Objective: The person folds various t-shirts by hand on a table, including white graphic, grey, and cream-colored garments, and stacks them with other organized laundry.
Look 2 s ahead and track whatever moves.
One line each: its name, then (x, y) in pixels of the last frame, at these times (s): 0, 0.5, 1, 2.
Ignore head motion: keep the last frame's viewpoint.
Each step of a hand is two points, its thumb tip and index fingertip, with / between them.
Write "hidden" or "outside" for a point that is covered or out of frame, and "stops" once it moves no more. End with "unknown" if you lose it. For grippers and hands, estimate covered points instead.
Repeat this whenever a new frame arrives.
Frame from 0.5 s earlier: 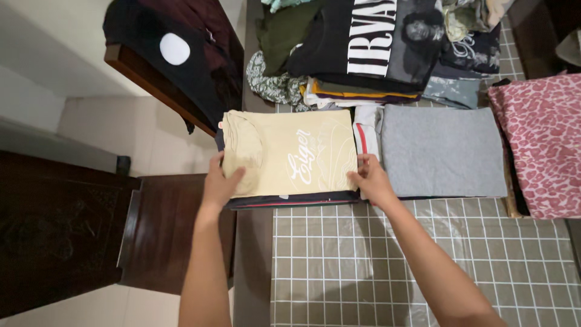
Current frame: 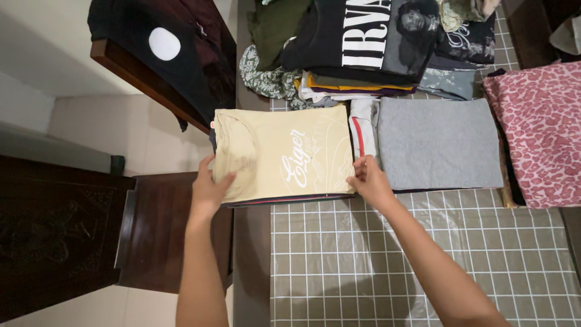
left hand: (233, 175)/(214, 158) (236, 182)/(207, 162) (351, 192)/(357, 185) (316, 153)/(297, 127)
right hand: (349, 178)/(357, 165) (354, 170)/(360, 150) (345, 109)/(350, 110) (318, 152)/(322, 124)

